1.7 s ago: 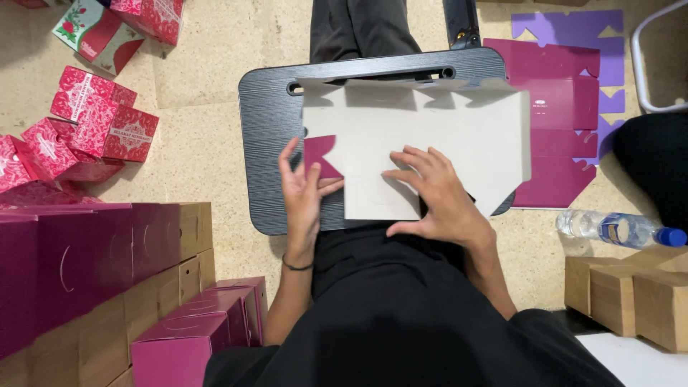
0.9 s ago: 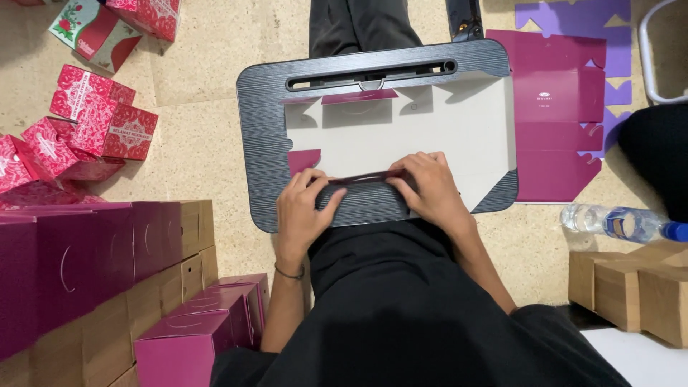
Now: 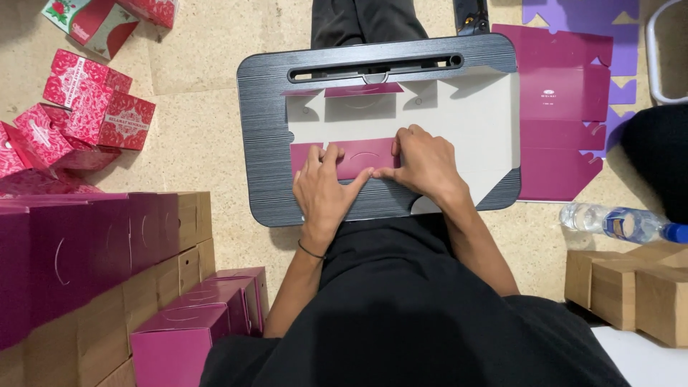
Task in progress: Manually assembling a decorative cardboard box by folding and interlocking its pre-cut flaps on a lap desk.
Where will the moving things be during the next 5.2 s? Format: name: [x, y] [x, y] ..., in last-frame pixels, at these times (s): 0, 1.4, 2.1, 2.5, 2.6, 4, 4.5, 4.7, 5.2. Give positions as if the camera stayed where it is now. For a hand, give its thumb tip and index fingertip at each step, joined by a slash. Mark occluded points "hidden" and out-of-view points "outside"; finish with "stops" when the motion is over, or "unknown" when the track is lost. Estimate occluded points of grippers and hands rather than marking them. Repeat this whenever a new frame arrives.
magenta cardboard box with white inside: [398, 127] [387, 129] [368, 137] [368, 136] [368, 137] [338, 136] [325, 138] stops
left hand: [372, 172]/[343, 159] [318, 155]/[295, 127] [327, 172]/[336, 167] [380, 179]/[364, 177] [380, 178]/[363, 177] [350, 170]/[339, 179] [344, 170]/[325, 162] [349, 171]/[351, 168] [384, 171]/[362, 175]
right hand: [379, 175]/[396, 157] [445, 184]/[425, 173] [394, 180]/[411, 154] [391, 182]/[403, 166] [388, 183]/[401, 167] [429, 202]/[407, 189] [408, 176]/[405, 172] [404, 172]/[406, 163] [389, 173]/[408, 163]

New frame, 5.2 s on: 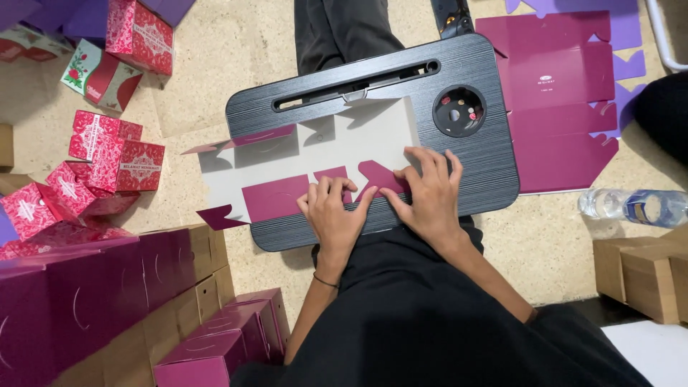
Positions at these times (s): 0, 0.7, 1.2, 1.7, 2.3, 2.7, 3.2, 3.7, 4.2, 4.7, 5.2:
magenta cardboard box with white inside: [310, 161] [312, 161] [318, 162] [376, 162] [387, 190] [305, 115] [309, 132] [321, 146] [325, 142] [324, 144] [330, 144]
left hand: [375, 187]/[354, 194] [371, 190]/[355, 196] [352, 206]/[343, 199] [257, 205]/[257, 185] [293, 215]/[298, 207] [274, 191]/[275, 190] [343, 187]/[334, 193] [340, 204]/[328, 188] [322, 175]/[324, 162] [344, 168]/[346, 181] [350, 175]/[352, 185]
right hand: [381, 188]/[398, 177] [397, 190]/[433, 133] [421, 162]/[437, 163] [509, 140]/[516, 143] [530, 163]/[532, 160] [515, 142]/[516, 140] [389, 208]/[391, 196] [420, 171]/[420, 176] [432, 160]/[425, 166] [429, 164]/[420, 164] [417, 162]/[419, 147]

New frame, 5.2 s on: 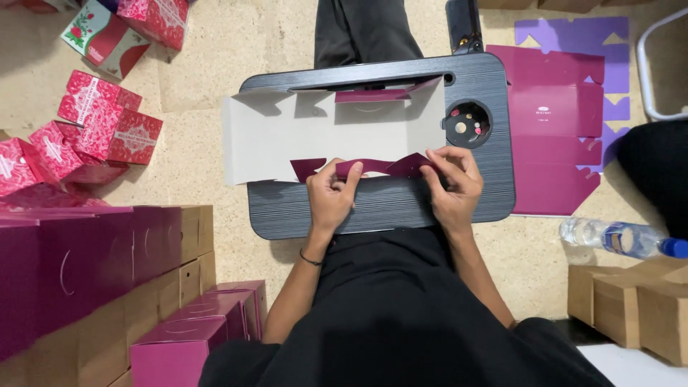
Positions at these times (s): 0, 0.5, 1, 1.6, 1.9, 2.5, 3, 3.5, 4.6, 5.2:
left hand: [357, 168]/[358, 178] [358, 168]/[358, 179] [361, 171]/[362, 181] [360, 168]/[360, 178] [361, 169]/[361, 178] [366, 175]/[366, 182] [328, 164]/[313, 149] [330, 184]/[319, 168] [330, 177]/[332, 169] [357, 175]/[361, 173]
right hand: [424, 163]/[429, 149] [421, 172]/[438, 162] [425, 173]/[437, 169] [422, 172]/[431, 175] [420, 173]/[430, 176] [408, 175]/[415, 166] [427, 162]/[434, 171] [423, 161]/[433, 171] [425, 159]/[435, 170] [420, 164]/[430, 173]

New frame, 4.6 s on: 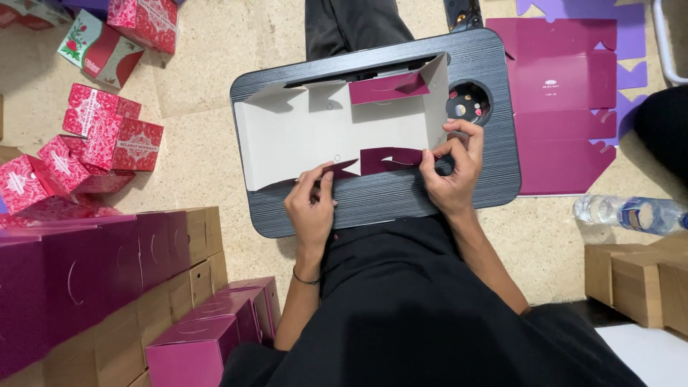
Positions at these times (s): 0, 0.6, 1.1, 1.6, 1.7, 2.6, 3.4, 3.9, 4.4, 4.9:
magenta cardboard box with white inside: [346, 127] [346, 125] [341, 120] [355, 110] [358, 111] [335, 112] [321, 105] [326, 105] [371, 101] [386, 107]
left hand: [329, 174]/[330, 165] [355, 170]/[358, 169] [346, 165]/[350, 163] [358, 167]/[369, 163] [362, 168]/[374, 163] [274, 161]/[276, 150] [357, 159]/[340, 143] [365, 139]/[352, 126] [361, 178]/[366, 172] [368, 180]/[369, 177]
right hand: [424, 149]/[436, 159] [420, 154]/[431, 163] [413, 162]/[421, 167] [405, 167]/[411, 166] [404, 167]/[409, 166] [423, 159]/[422, 158] [386, 183]/[376, 184] [406, 168]/[367, 182] [426, 148]/[438, 114] [433, 147]/[461, 127]

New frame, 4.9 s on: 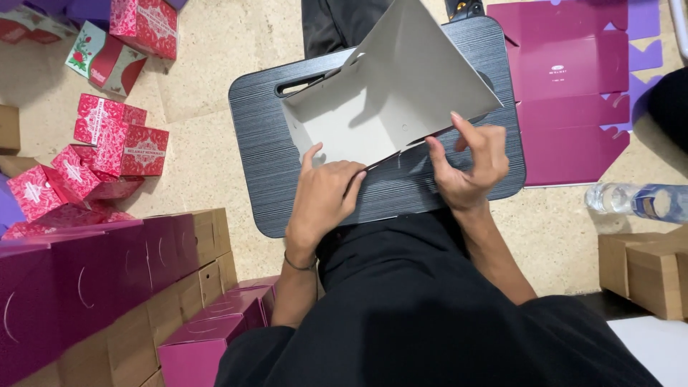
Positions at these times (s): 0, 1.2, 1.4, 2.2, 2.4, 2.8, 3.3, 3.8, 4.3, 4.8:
magenta cardboard box with white inside: [376, 99] [360, 105] [354, 108] [354, 112] [355, 112] [363, 118] [365, 121] [365, 118] [365, 113] [394, 117]
left hand: [363, 174]/[365, 171] [376, 176]/[374, 172] [375, 175]/[363, 156] [337, 102]/[331, 81] [341, 109]/[336, 81] [368, 195]/[362, 180] [367, 190]/[344, 194] [366, 180]/[354, 185] [383, 186]/[383, 181] [363, 196]/[365, 197]
right hand: [427, 138]/[455, 116] [396, 162]/[391, 168] [395, 162]/[393, 172] [400, 163]/[387, 166] [395, 163]/[393, 171] [397, 175]/[394, 181] [399, 176]/[388, 181] [397, 176]/[387, 181] [397, 174]/[391, 181] [460, 131]/[458, 137]

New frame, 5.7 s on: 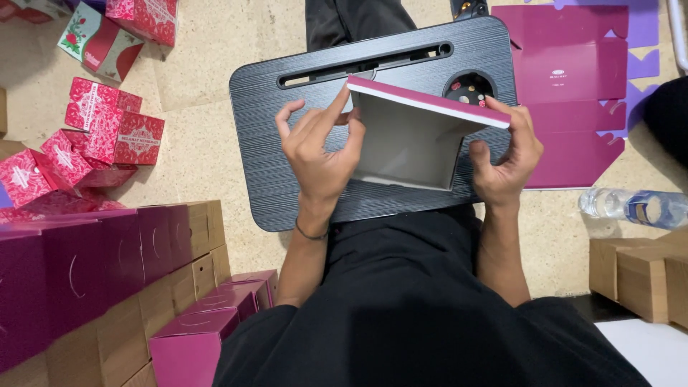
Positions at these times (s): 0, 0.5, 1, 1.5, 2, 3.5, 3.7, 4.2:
magenta cardboard box with white inside: [414, 129] [426, 129] [429, 133] [427, 136] [431, 138] [416, 132] [416, 133] [399, 142]
left hand: [354, 113]/[350, 88] [361, 147]/[364, 118] [368, 164]/[376, 141] [367, 126]/[369, 103] [374, 165]/[384, 150] [371, 178]/[372, 173] [369, 181]/[372, 173] [358, 187]/[362, 184]
right hand: [472, 143]/[488, 100] [493, 146]/[486, 111] [493, 161]/[489, 123] [504, 123]/[489, 99] [495, 159]/[485, 126] [476, 164]/[475, 151] [477, 143]/[494, 96] [442, 150]/[456, 99]

